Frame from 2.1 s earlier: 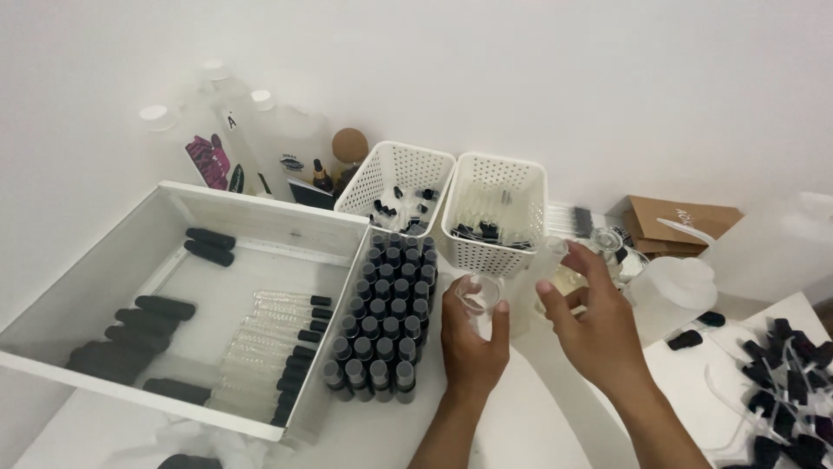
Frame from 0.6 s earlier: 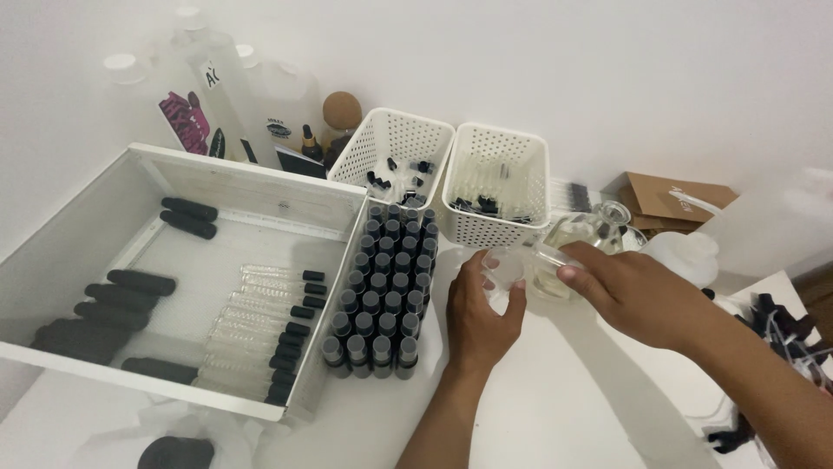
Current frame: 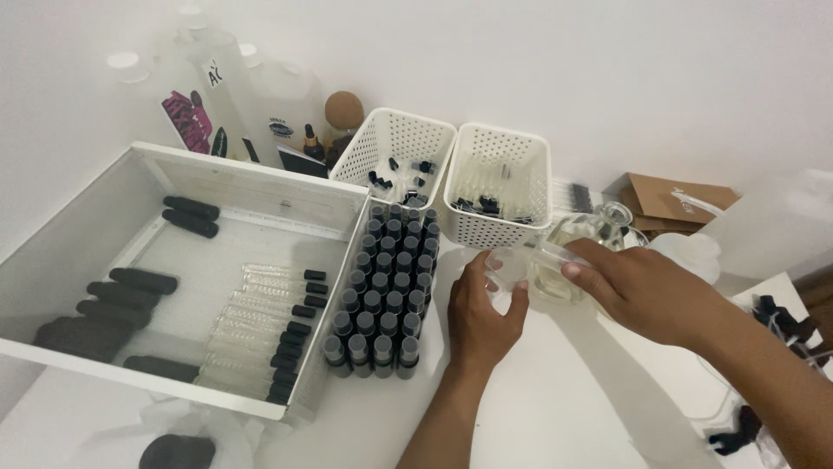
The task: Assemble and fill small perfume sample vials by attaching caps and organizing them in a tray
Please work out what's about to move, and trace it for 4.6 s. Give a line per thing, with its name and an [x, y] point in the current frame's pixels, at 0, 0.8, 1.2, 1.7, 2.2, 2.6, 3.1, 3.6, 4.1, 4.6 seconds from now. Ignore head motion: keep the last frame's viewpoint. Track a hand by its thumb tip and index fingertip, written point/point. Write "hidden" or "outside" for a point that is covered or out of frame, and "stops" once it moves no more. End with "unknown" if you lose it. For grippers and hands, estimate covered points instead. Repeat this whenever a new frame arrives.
clear plastic measuring cylinder: [554, 255] [555, 251] [555, 250] [554, 248] [558, 246] [558, 244] [558, 244] [556, 243] [548, 247] [534, 264]
right hand: [570, 269]/[573, 275] [569, 265]/[570, 268] [570, 262]/[572, 271] [567, 259]/[575, 271] [572, 257]/[573, 263] [572, 255]/[573, 260] [572, 255]/[574, 263] [570, 254]/[575, 266] [558, 258]/[573, 268] [546, 278]/[567, 281]

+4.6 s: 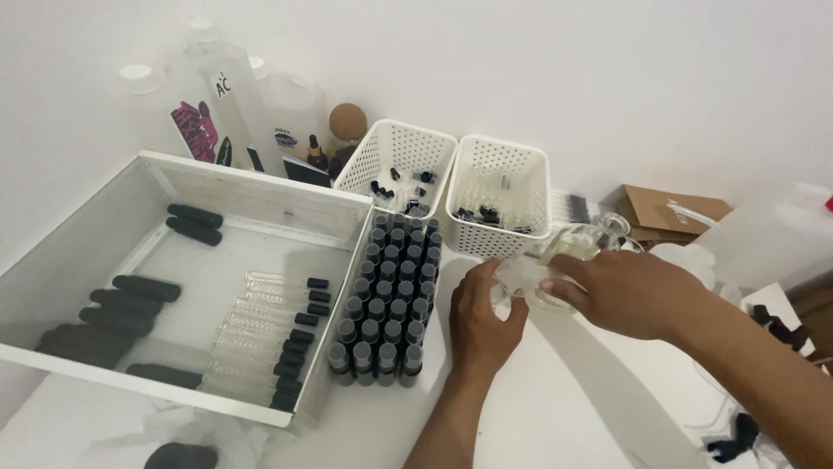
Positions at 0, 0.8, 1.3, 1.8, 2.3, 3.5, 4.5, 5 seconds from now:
small clear glass beaker: [509, 284] [493, 282] [496, 281] [495, 281] [511, 292] [522, 294] [532, 298] [531, 298]
clear plastic measuring cylinder: [535, 274] [552, 256] [546, 243] [540, 240] [534, 241] stops
left hand: [515, 295]/[499, 262] [516, 289]/[486, 260] [516, 290]/[488, 259] [516, 287]/[489, 258] [528, 303]/[507, 270] [535, 310]/[510, 268] [214, 201]/[213, 213] [199, 222]/[193, 235]
right hand: [547, 287]/[567, 290] [544, 260]/[560, 240] [536, 249]/[557, 225] [535, 242]/[556, 218] [549, 289]/[516, 302] [507, 306]/[520, 270] [520, 314]/[530, 275] [519, 317]/[525, 281]

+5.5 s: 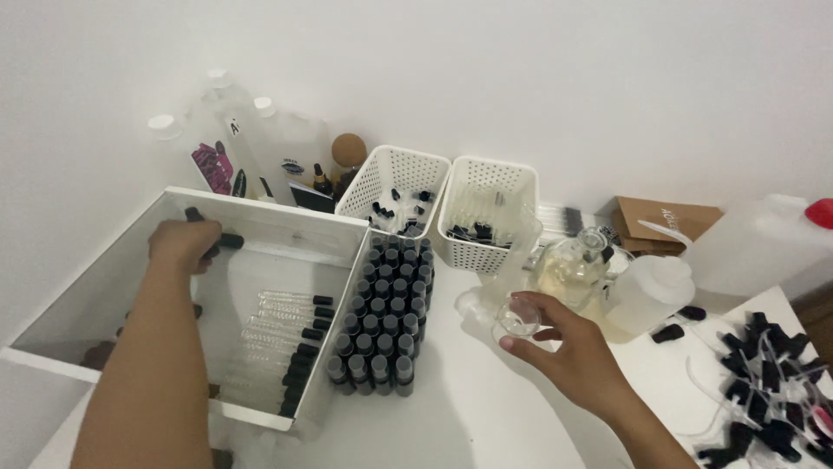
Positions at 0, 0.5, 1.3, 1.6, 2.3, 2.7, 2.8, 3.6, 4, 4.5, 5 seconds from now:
small clear glass beaker: [518, 322] [542, 315] [591, 231] [573, 222] [552, 205] [537, 198] [536, 198] [530, 197] [524, 196] [521, 197] [515, 198]
black perfume vial: [200, 229] [403, 256] [524, 260] [520, 255] [508, 245] [499, 241] [499, 241] [497, 241] stops
left hand: [215, 237]/[203, 244] [411, 277]/[405, 246] [524, 274]/[525, 241] [519, 270]/[522, 238] [505, 262]/[507, 229] [497, 259]/[500, 227] [497, 259]/[499, 228] [495, 259]/[494, 228] stops
right hand: [505, 336]/[513, 297] [526, 329]/[532, 286] [581, 257]/[607, 205] [560, 244]/[579, 192] [548, 230]/[550, 175] [535, 221]/[533, 167] [535, 221]/[533, 167] [536, 220]/[524, 171] [535, 217]/[517, 169] [533, 216]/[511, 169] [528, 217]/[505, 169]

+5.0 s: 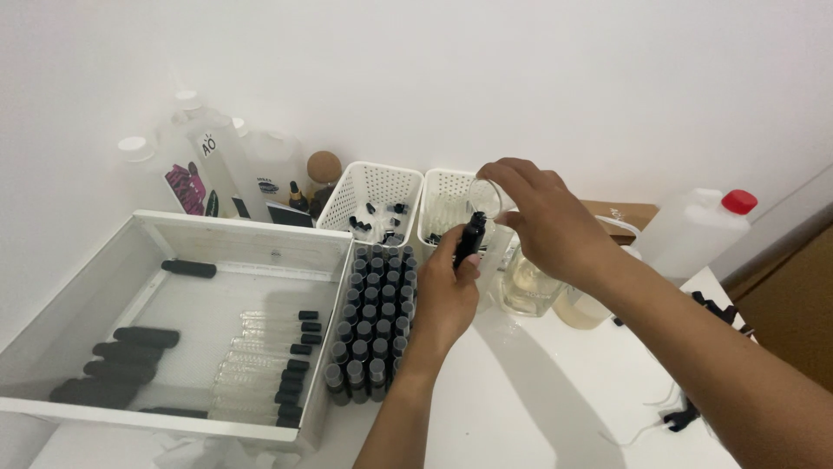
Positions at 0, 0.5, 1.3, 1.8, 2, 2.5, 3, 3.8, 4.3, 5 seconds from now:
small clear glass beaker: [491, 199] [488, 200] [491, 198] [557, 262] [584, 373] [607, 380] stops
black perfume vial: [470, 240] [468, 240] [467, 243] [455, 229] [455, 228] [449, 226] [453, 230] [472, 236] [474, 236] [480, 243]
black spray pump with dip tube: hidden hidden hidden hidden [632, 316] [632, 316] [624, 319] [718, 204] [597, 196] [507, 204]
left hand: [471, 254]/[468, 227] [470, 254]/[469, 227] [470, 258]/[468, 230] [462, 248]/[453, 221] [466, 248]/[453, 221] [461, 245]/[446, 219] [462, 250]/[448, 221] [479, 254]/[471, 224] [482, 254]/[475, 223] [484, 253]/[483, 221]
right hand: [504, 215]/[480, 174] [505, 214]/[476, 177] [532, 223]/[465, 187] [543, 295]/[557, 231] [573, 393]/[572, 354] [635, 390]/[627, 327] [635, 328]/[620, 313] [715, 215]/[732, 195] [592, 209]/[605, 186] [501, 210]/[498, 203]

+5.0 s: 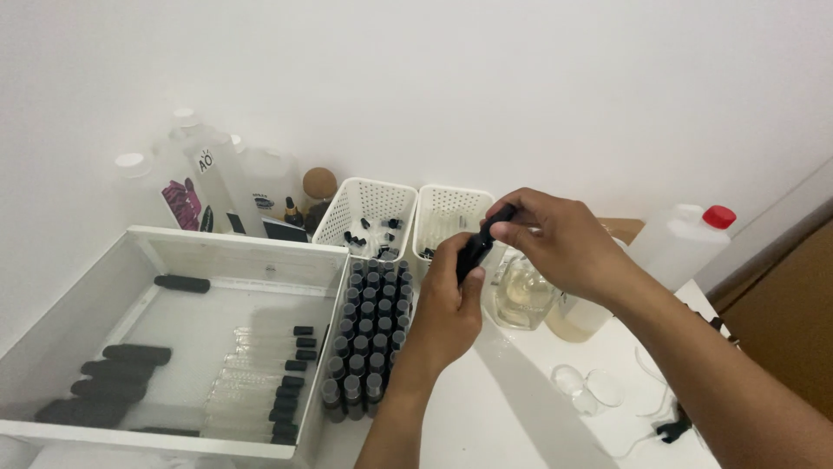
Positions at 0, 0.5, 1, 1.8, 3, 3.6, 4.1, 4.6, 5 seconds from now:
black perfume vial: [472, 257] [468, 267] [459, 264] [449, 266] [457, 251] [545, 258] [621, 269] [593, 281] [569, 287]
black spray pump with dip tube: [498, 219] [494, 234] [477, 236] [451, 222] [461, 216] [571, 210] [628, 232] [598, 239] [576, 246]
left hand: [477, 266]/[476, 235] [488, 257]/[481, 241] [477, 252]/[466, 235] [437, 239]/[460, 239] [472, 259]/[458, 227] [503, 277]/[480, 251] [445, 253]/[435, 239] [363, 255]/[368, 231] [333, 205]/[337, 188]
right hand: [493, 225]/[490, 217] [465, 222]/[497, 254] [458, 218]/[493, 255] [449, 228]/[439, 219] [443, 222]/[436, 246] [570, 203]/[539, 222] [639, 236]/[616, 218] [591, 251]/[594, 244] [551, 269]/[563, 246]

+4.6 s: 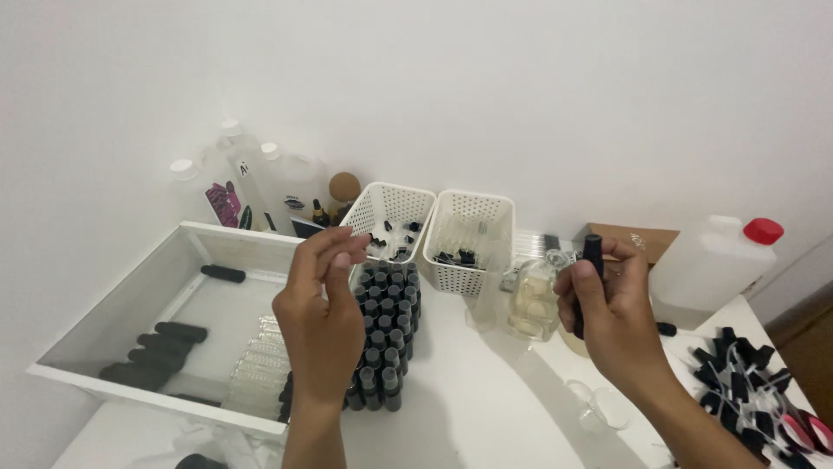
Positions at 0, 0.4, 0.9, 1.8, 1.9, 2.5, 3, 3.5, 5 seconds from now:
black perfume vial: [587, 293] [566, 299] [556, 274] [551, 269] [544, 272] [511, 282] [487, 300] [512, 317] [425, 300]
black spray pump with dip tube: [592, 250] [573, 256] [565, 233] [551, 230] [542, 231] [502, 246] [473, 267] hidden hidden
small clear plastic cap: hidden hidden hidden hidden hidden [408, 184] [468, 255] hidden hidden
left hand: [341, 255]/[349, 233] [323, 208]/[331, 193] [364, 232]/[364, 229] [404, 234]/[405, 237] [414, 227]/[411, 234] [422, 194]/[422, 181] [472, 261]/[471, 233] [520, 299]/[526, 265] [403, 280]/[427, 271]
right hand: [583, 262]/[591, 255] [547, 279]/[563, 256] [554, 266]/[560, 232] [563, 244]/[536, 227] [557, 248]/[532, 230] [515, 265]/[498, 262] [486, 278]/[472, 287] [510, 281]/[504, 306] [621, 255]/[579, 256]

